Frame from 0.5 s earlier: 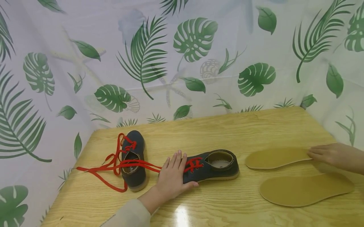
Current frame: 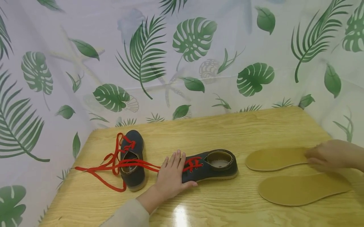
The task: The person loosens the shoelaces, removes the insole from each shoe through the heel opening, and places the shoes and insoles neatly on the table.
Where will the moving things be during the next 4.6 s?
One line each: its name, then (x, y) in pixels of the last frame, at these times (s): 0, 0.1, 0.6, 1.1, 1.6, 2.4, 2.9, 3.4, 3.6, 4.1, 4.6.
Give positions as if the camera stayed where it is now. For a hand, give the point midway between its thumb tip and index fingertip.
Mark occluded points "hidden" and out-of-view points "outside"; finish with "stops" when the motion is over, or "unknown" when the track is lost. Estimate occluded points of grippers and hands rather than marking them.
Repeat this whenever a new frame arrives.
right hand: (303, 158) (300, 155) (284, 150) (271, 144) (256, 140) (233, 142) (221, 145) (219, 149) (219, 149) stops

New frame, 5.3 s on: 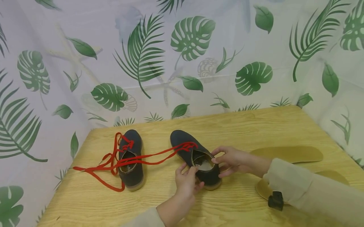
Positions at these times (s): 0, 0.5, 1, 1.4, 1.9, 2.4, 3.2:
navy shoe with red laces: (195, 157) (190, 156) (182, 156) (176, 155) (171, 154) (168, 154) (164, 155)
left hand: (197, 161) (189, 160) (180, 159) (174, 157) (168, 156) (164, 155) (160, 155)
right hand: (214, 154) (208, 156) (198, 155) (193, 155) (186, 155) (183, 155) (178, 156)

